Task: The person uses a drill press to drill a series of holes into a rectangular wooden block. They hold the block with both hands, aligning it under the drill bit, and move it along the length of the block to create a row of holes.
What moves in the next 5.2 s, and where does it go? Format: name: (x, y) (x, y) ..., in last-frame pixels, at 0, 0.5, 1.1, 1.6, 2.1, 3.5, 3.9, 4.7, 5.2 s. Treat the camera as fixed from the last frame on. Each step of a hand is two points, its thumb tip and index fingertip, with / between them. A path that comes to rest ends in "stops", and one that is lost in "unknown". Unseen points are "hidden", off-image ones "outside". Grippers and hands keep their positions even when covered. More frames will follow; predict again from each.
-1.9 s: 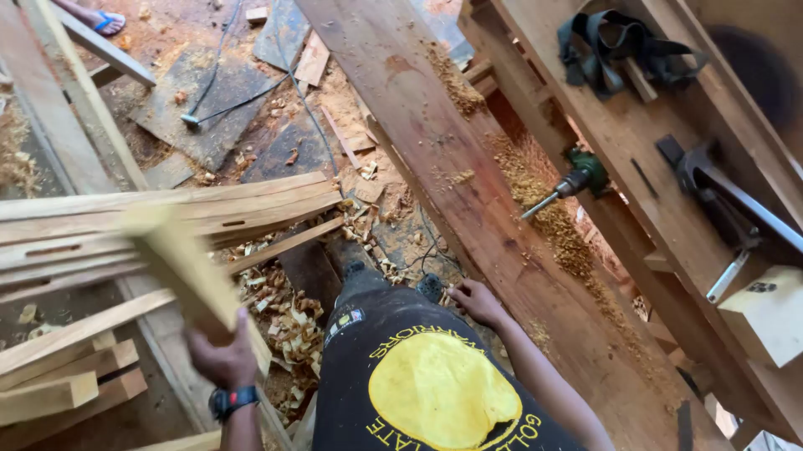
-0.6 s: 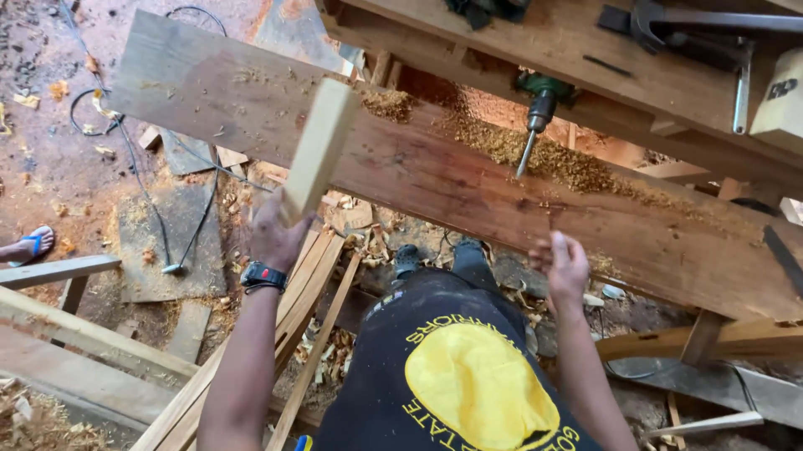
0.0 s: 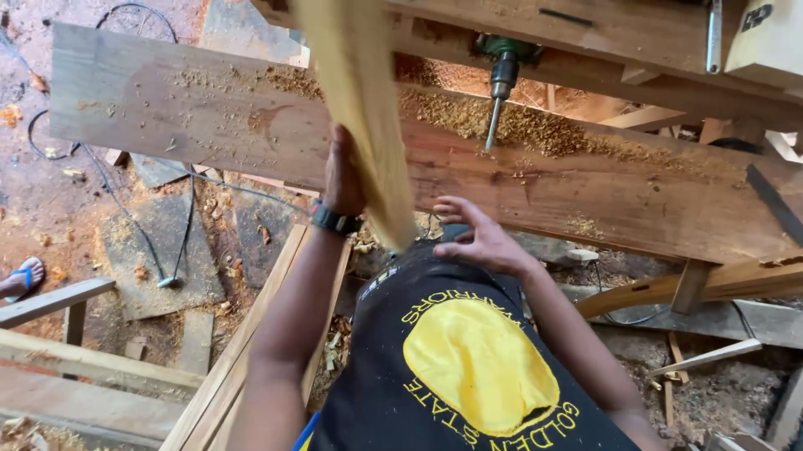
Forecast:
pale rectangular wooden block: (364, 119) (373, 169) (394, 192) (401, 187) (401, 182) (412, 142) (412, 140) (412, 139) (414, 133)
left hand: (329, 130)/(346, 121) (363, 165)/(369, 159) (394, 169)/(385, 184) (414, 199)/(393, 218) (424, 203)/(433, 176) (426, 163)/(433, 139) (423, 164)/(431, 141) (419, 156)/(432, 137) (420, 150)/(434, 131)
right hand: (433, 254)/(439, 195) (494, 205)/(514, 170) (516, 202)/(502, 230) (516, 204)/(497, 238) (517, 186)/(515, 194) (540, 148)/(521, 158) (542, 146)/(523, 152) (545, 153)/(522, 154) (548, 145)/(524, 145)

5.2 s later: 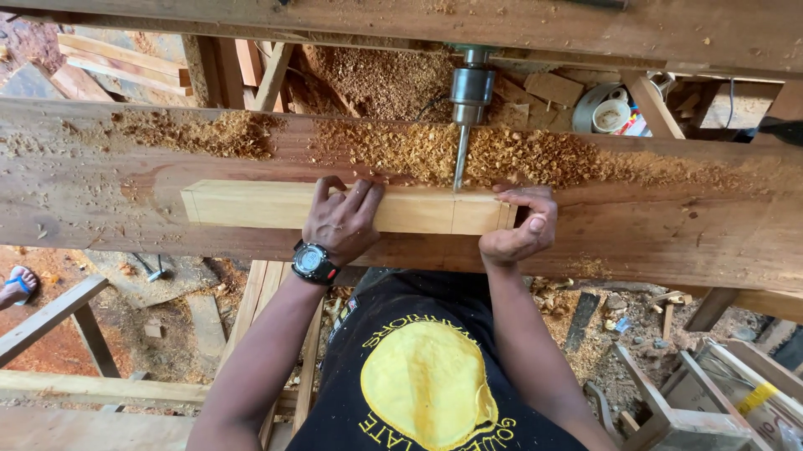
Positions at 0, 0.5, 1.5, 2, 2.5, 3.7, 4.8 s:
pale rectangular wooden block: (349, 207) (349, 199) (342, 216) (338, 210) (340, 209) (341, 198) (333, 211)
left hand: (365, 216)/(380, 191) (368, 208)/(381, 182) (378, 231)/(376, 202) (370, 221)/(372, 198) (367, 217)/(372, 197) (371, 206)/(373, 182) (366, 226)/(365, 200)
right hand: (543, 225)/(510, 205) (544, 215)/(514, 195) (531, 221)/(504, 227) (537, 213)/(506, 220) (539, 223)/(508, 216) (543, 216)/(513, 202) (533, 223)/(503, 224)

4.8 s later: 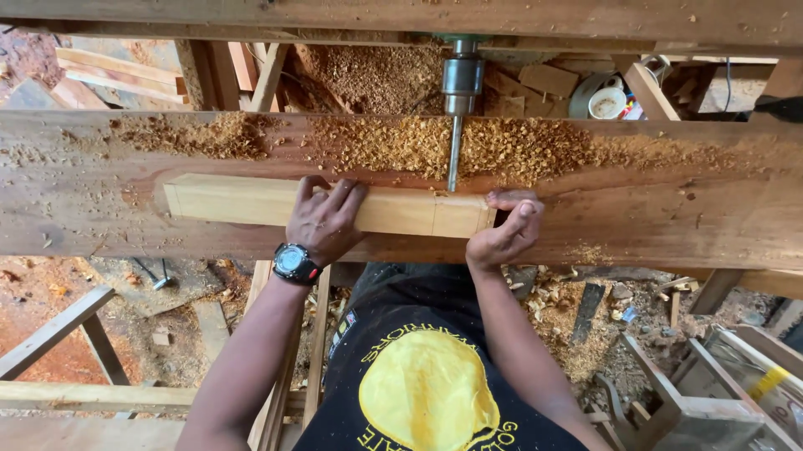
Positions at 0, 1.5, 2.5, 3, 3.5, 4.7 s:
pale rectangular wooden block: (330, 205) (328, 197) (329, 193) (324, 215) stops
left hand: (364, 220)/(362, 193) (353, 200)/(361, 180) (378, 204)/(360, 175) (359, 229)/(357, 205) (363, 225)/(355, 201) (361, 233)/(358, 202)
right hand: (529, 208)/(500, 211) (531, 208)/(504, 197) (528, 174)/(503, 178) (520, 204)/(497, 212) (523, 202)/(498, 209) (519, 209)/(489, 218)

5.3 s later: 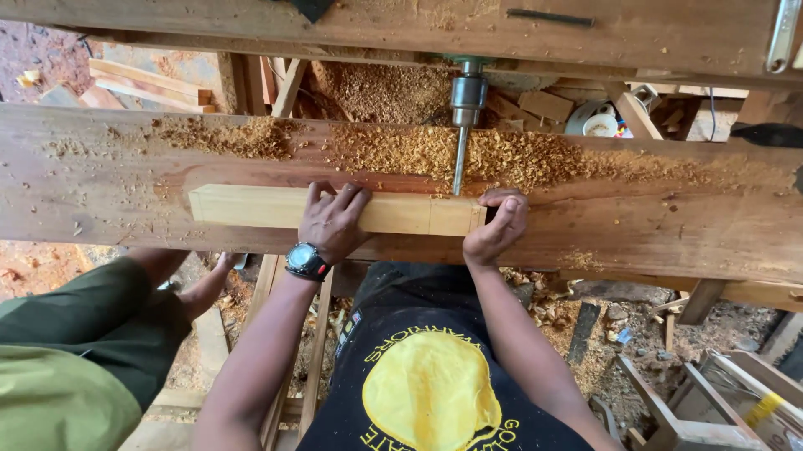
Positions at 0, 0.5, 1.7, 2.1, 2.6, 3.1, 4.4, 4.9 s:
pale rectangular wooden block: (338, 210) (339, 203) (342, 196) (341, 190) (338, 193) (330, 203) (328, 194) (330, 192)
left hand: (371, 226)/(368, 197) (368, 217)/(371, 193) (373, 206)/(369, 184) (385, 207)/(370, 179) (377, 209)/(381, 182) (369, 225)/(376, 196) (362, 212)/(373, 185) (360, 210)/(373, 185)
right hand: (515, 202)/(491, 208) (517, 198)/(495, 203) (517, 204)/(495, 193) (520, 199)/(496, 187) (518, 188)/(494, 194) (508, 204)/(485, 211) (509, 196)/(482, 202) (512, 194)/(483, 199)

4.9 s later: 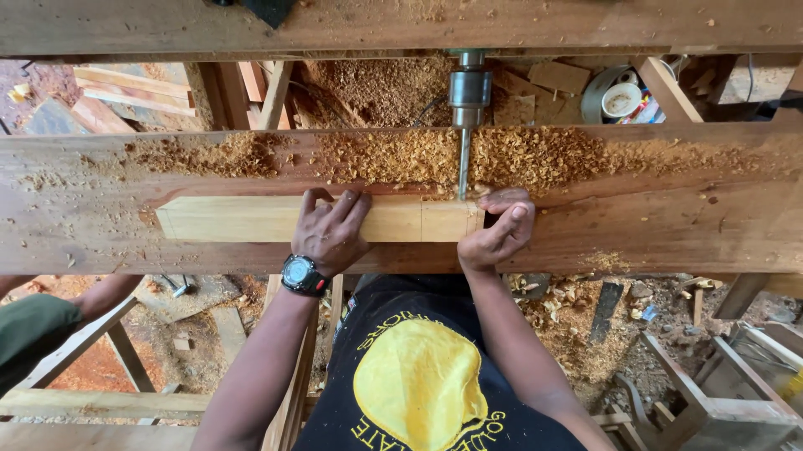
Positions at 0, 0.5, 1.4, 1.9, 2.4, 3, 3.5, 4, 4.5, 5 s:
left hand: (356, 230)/(368, 203) (361, 216)/(369, 195) (382, 226)/(372, 192) (372, 234)/(378, 206) (367, 233)/(380, 203) (369, 232)/(381, 204) (377, 233)/(382, 202) (366, 228)/(379, 205) (363, 224)/(378, 200) (363, 218)/(379, 190)
right hand: (525, 210)/(491, 214) (529, 211)/(496, 209) (517, 200)/(493, 201) (512, 230)/(487, 225) (523, 230)/(495, 220) (522, 226)/(498, 217) (530, 224)/(500, 215) (532, 224)/(500, 211) (535, 217)/(502, 205) (533, 206)/(502, 197)

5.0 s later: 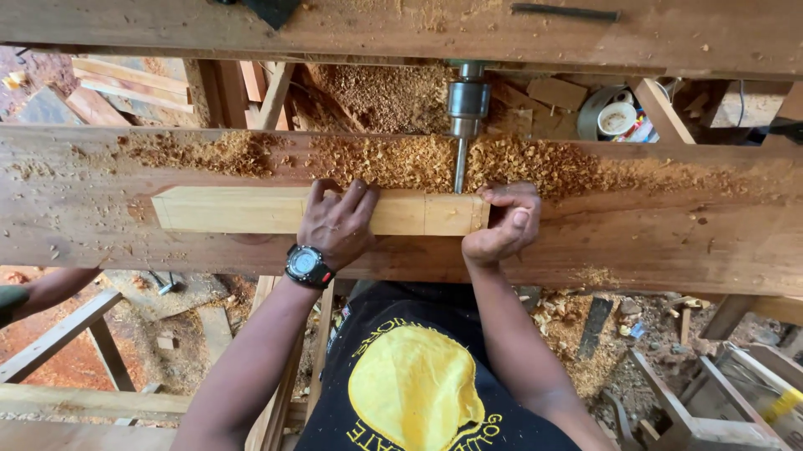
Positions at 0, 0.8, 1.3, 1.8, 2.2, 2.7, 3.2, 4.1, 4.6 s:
left hand: (357, 221)/(375, 194) (363, 222)/(373, 204) (373, 228)/(389, 205) (374, 227)/(382, 206) (377, 234)/(384, 208) (377, 224)/(389, 196) (372, 232)/(391, 209) (391, 226)/(398, 198) (385, 219)/(400, 197)
right hand: (528, 217)/(497, 207) (522, 221)/(489, 217) (520, 222)/(491, 225) (520, 208)/(490, 211) (520, 206)/(488, 211) (525, 200)/(492, 205) (517, 219)/(487, 223) (510, 193)/(488, 207) (509, 181)/(490, 203)

